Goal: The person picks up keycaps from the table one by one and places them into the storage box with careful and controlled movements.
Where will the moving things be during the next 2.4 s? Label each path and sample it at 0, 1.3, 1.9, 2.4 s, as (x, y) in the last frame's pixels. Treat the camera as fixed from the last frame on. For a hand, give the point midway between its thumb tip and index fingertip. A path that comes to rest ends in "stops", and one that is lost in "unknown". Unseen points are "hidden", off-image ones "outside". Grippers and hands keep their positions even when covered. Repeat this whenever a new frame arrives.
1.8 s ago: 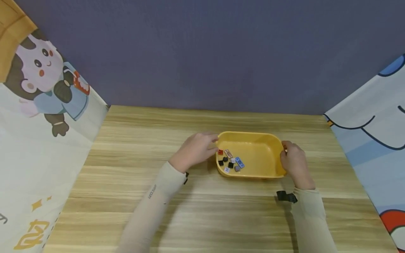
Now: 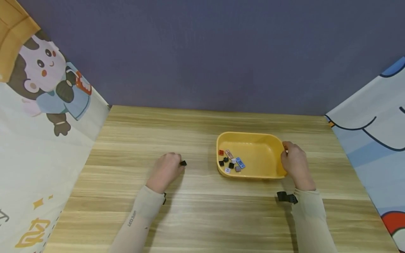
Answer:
black keycap: (183, 163) (240, 159) (253, 172) (253, 172)
left hand: (182, 170) (237, 165) (246, 166) (241, 164)

